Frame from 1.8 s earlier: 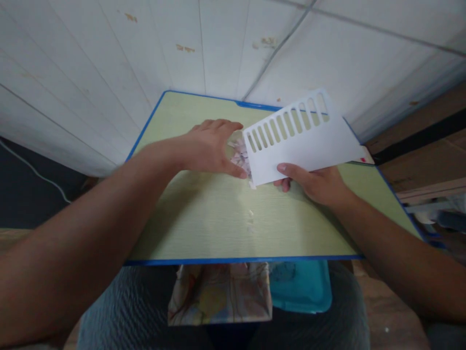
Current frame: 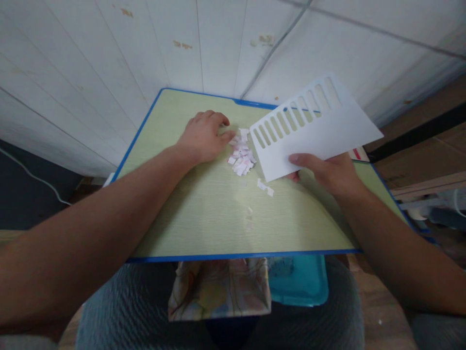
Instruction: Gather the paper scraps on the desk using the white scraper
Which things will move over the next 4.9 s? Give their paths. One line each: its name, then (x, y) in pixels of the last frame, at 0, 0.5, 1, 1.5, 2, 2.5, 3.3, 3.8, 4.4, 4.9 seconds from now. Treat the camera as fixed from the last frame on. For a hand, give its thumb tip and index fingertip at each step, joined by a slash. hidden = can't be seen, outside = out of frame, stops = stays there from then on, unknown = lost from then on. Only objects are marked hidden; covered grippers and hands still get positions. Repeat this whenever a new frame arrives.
white slotted plastic scraper: (312, 130) (308, 129) (310, 145) (333, 176) (359, 210) (382, 251) (320, 185) (310, 197) (331, 185) (317, 183)
small white paper scraps: (265, 188) (267, 190) (277, 198) (291, 208) (288, 205) hidden hidden hidden hidden hidden
right hand: (279, 156)/(297, 166) (276, 159)/(292, 171) (286, 171)/(300, 178) unknown

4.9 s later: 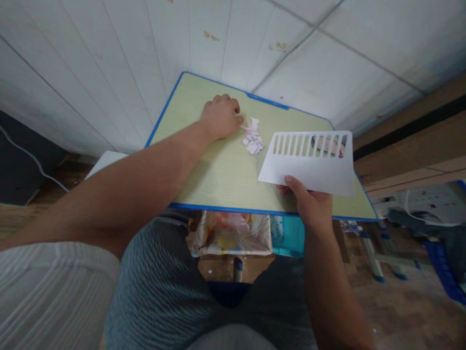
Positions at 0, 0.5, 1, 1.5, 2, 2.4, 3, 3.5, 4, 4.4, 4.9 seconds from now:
white slotted plastic scraper: (309, 162) (301, 171) (300, 173) (309, 141) (295, 148) (298, 144) (289, 149) (287, 151) (283, 153) (280, 159) (280, 159)
right hand: (284, 177)/(286, 189) (280, 189)/(288, 195) (280, 192)/(288, 192) (285, 153)/(288, 157) (279, 165)/(285, 170) (277, 160)/(281, 167) (272, 167)/(275, 180) (268, 171)/(273, 183) (265, 175)/(272, 189) (264, 184)/(271, 189) (268, 181)/(276, 183)

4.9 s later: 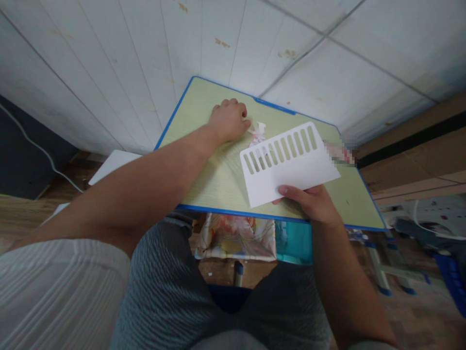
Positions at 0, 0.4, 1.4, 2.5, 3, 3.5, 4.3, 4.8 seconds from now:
white slotted plastic scraper: (288, 164) (308, 155) (295, 162) (292, 161) (305, 151) stops
right hand: (274, 185)/(282, 188) (293, 170)/(301, 167) (283, 182)/(289, 180) (279, 177)/(286, 182) (282, 165)/(286, 172) (281, 164)/(285, 174) stops

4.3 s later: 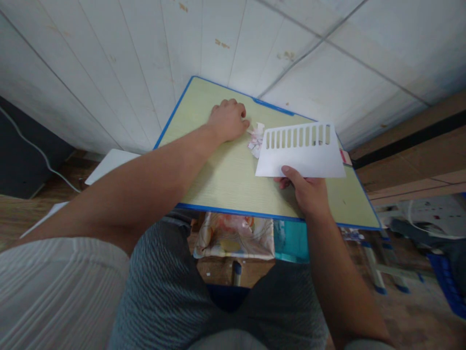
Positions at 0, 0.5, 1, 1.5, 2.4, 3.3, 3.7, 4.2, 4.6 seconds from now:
white slotted plastic scraper: (301, 151) (303, 150) (308, 149) (300, 153) (305, 151) (302, 149) (300, 149) (293, 154) (289, 158)
right hand: (279, 166)/(282, 176) (281, 166)/(281, 177) (281, 166)/(284, 177) (281, 171)/(287, 172) (284, 167)/(291, 174) (279, 164)/(281, 175) (279, 170)/(279, 181) (276, 179)/(279, 190) (273, 184)/(277, 191)

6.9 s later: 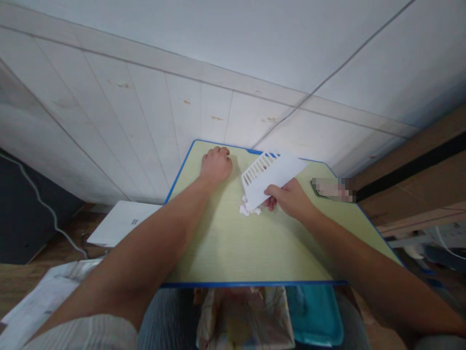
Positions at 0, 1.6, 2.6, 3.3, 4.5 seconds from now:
white slotted plastic scraper: (269, 179) (284, 180) (281, 187) (276, 195) (293, 167)
pile of white and pink paper scraps: (249, 201) (262, 186) (262, 186) (262, 186) (258, 208)
right hand: (267, 192)/(267, 197) (264, 202)/(274, 217) (265, 214)/(275, 217) (276, 224)/(279, 204) (274, 190)/(281, 194)

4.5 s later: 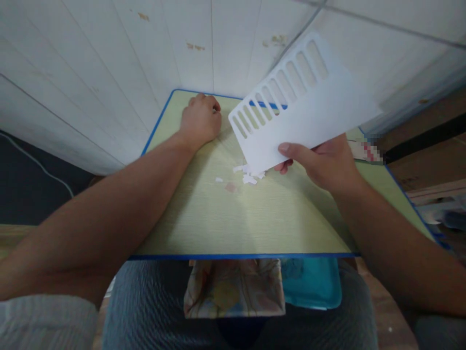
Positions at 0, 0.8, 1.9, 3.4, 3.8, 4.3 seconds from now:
white slotted plastic scraper: (300, 109) (258, 163) (259, 170) (340, 180) (348, 200) (358, 199)
pile of white and pink paper scraps: (251, 173) (254, 155) stops
right hand: (269, 147)/(280, 154) (250, 205)/(264, 207) (254, 216)/(268, 211) (320, 205)/(329, 220) (339, 216)/(346, 229) (345, 220)/(351, 231)

